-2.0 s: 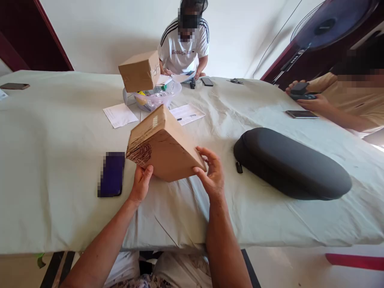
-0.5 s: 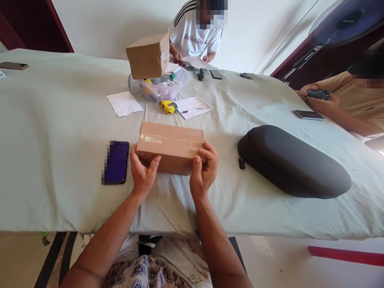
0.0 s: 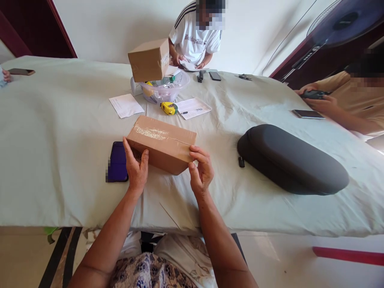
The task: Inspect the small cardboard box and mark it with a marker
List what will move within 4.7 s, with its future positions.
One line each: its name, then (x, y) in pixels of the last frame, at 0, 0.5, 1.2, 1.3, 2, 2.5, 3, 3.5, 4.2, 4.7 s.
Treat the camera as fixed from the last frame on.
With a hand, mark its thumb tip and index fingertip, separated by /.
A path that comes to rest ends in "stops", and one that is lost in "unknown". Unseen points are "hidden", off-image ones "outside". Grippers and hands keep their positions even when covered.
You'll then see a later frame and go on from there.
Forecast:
small cardboard box with black scribbles: (162, 145) (163, 141) (166, 139) (166, 139) (168, 140) (157, 135) (161, 134) (168, 142) (165, 143) (158, 140)
left hand: (147, 151)/(123, 137) (158, 162)/(149, 140) (171, 168)/(158, 145) (171, 169)/(159, 145) (164, 167)/(160, 148) (147, 160)/(142, 143) (142, 156)/(139, 143) (152, 156)/(146, 152) (145, 153)/(145, 148) (133, 150)/(142, 144)
right hand: (191, 163)/(189, 156) (174, 167)/(172, 161) (185, 158)/(182, 155) (192, 155)/(189, 151) (192, 153)/(192, 150) (177, 157)/(177, 153) (187, 153)/(187, 147) (190, 154)/(189, 148) (184, 157)/(184, 149) (177, 160)/(180, 150)

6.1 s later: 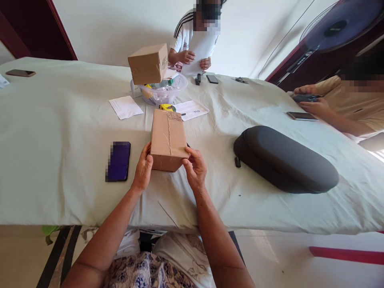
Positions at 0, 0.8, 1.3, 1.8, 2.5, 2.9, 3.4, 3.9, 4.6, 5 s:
small cardboard box with black scribbles: (169, 140) (168, 140) (161, 136) (163, 134) (163, 140) (162, 140) (159, 139) (155, 136) (160, 138) (165, 139)
left hand: (151, 155)/(151, 143) (160, 160)/(147, 142) (147, 157)/(143, 144) (144, 153)/(143, 144) (147, 151)/(146, 152) (145, 152)/(145, 148) (140, 151)/(143, 149) (135, 150)/(139, 150) (155, 157)/(129, 141) (161, 164)/(132, 140)
right hand: (184, 159)/(183, 149) (183, 160)/(188, 146) (180, 156)/(179, 149) (186, 153)/(186, 148) (181, 157)/(180, 154) (180, 158)/(181, 152) (177, 158)/(178, 150) (173, 160)/(175, 150) (164, 169)/(168, 161) (162, 170)/(166, 162)

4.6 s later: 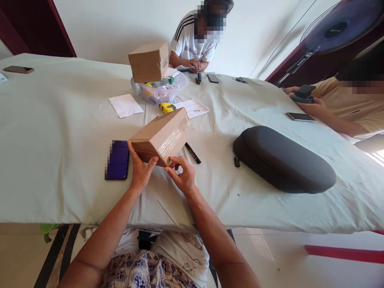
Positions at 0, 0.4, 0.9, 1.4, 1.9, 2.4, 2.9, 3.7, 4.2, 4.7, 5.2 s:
small cardboard box with black scribbles: (160, 137) (165, 138) (167, 137) (172, 141) (175, 141) (175, 145) (170, 143) (173, 143) (167, 144) (161, 138) (168, 136)
left hand: (156, 155)/(129, 140) (161, 163)/(132, 138) (164, 162)/(134, 138) (155, 158)/(139, 135) (152, 156)/(144, 135) (145, 154)/(145, 138) (147, 151)/(142, 139) (147, 150)/(141, 141) (137, 147)/(138, 142) (132, 146)/(136, 141) (158, 157)/(137, 137)
right hand: (165, 168)/(168, 160) (162, 169)/(166, 161) (163, 167)/(164, 161) (183, 154)/(192, 146) (207, 149)/(206, 147) (208, 151)/(206, 153) (202, 150)/(201, 147) (203, 149)/(198, 150) (196, 150)/(194, 156) (193, 153)/(191, 144) (179, 155)/(196, 140)

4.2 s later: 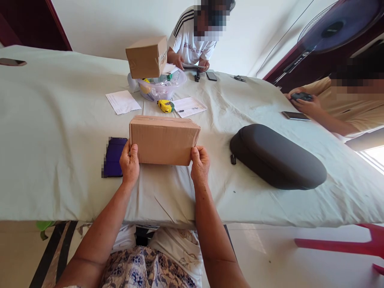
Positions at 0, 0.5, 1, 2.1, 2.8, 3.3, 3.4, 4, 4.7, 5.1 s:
small cardboard box with black scribbles: (164, 141) (158, 135) (165, 134) (167, 141) (163, 138) (162, 137) (162, 137) (163, 136) (161, 135) (176, 135)
left hand: (134, 144)/(135, 139) (129, 143)/(133, 138) (155, 154)/(134, 134) (146, 149)/(137, 140) (146, 150)/(134, 139) (145, 153)/(135, 143) (144, 154)/(136, 143) (151, 152)/(134, 138) (155, 152)/(130, 137) (156, 157)/(139, 139)
right hand: (193, 147)/(191, 153) (190, 150)/(188, 141) (176, 152)/(193, 137) (192, 149)/(197, 143) (196, 147)/(191, 144) (179, 153)/(187, 155) (178, 156)/(184, 156) (176, 152)/(184, 148) (183, 150)/(184, 148) (207, 153)/(205, 150)

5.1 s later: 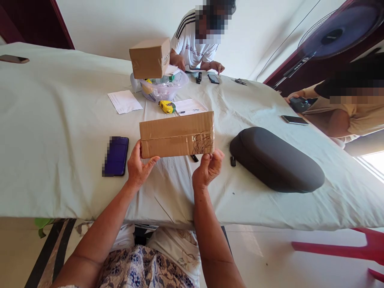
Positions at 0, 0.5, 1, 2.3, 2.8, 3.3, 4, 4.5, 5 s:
small cardboard box with black scribbles: (178, 135) (179, 141) (173, 140) (170, 129) (157, 122) (152, 123) (158, 124) (162, 127) (164, 136)
left hand: (158, 157)/(141, 138) (148, 153)/(143, 136) (138, 146)/(146, 145) (140, 146)/(149, 150) (142, 147)/(149, 145) (143, 148)/(151, 148) (157, 156)/(139, 134) (156, 159)/(145, 136) (152, 157)/(147, 137)
right hand: (208, 154)/(206, 151) (210, 159)/(208, 158) (205, 158)/(203, 155) (182, 154)/(187, 139) (171, 161)/(181, 140) (171, 168)/(182, 150) (163, 166)/(179, 148) (171, 159)/(176, 152) (180, 158)/(175, 154)

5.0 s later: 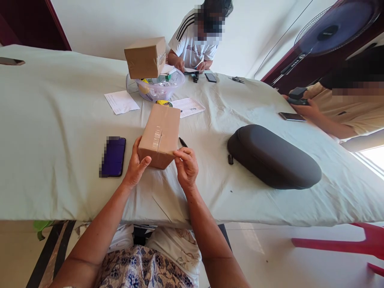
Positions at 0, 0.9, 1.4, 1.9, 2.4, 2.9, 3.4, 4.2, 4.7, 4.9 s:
small cardboard box with black scribbles: (160, 135) (163, 138) (166, 140) (168, 144) (167, 144) (165, 143) (168, 147) (161, 143) (162, 137) (163, 137)
left hand: (148, 157)/(143, 137) (161, 164)/(139, 135) (156, 162)/(142, 136) (155, 163)/(142, 135) (143, 152)/(138, 133) (140, 153)/(138, 141) (137, 155)/(131, 138) (138, 146)/(130, 136) (159, 160)/(153, 142) (158, 159)/(155, 145)
right hand: (177, 157)/(171, 153) (162, 166)/(153, 157) (188, 150)/(188, 139) (201, 148)/(201, 144) (197, 150)/(199, 146) (198, 152)/(201, 140) (201, 150)/(200, 140) (186, 151)/(186, 156) (166, 161)/(161, 155) (169, 154)/(169, 151)

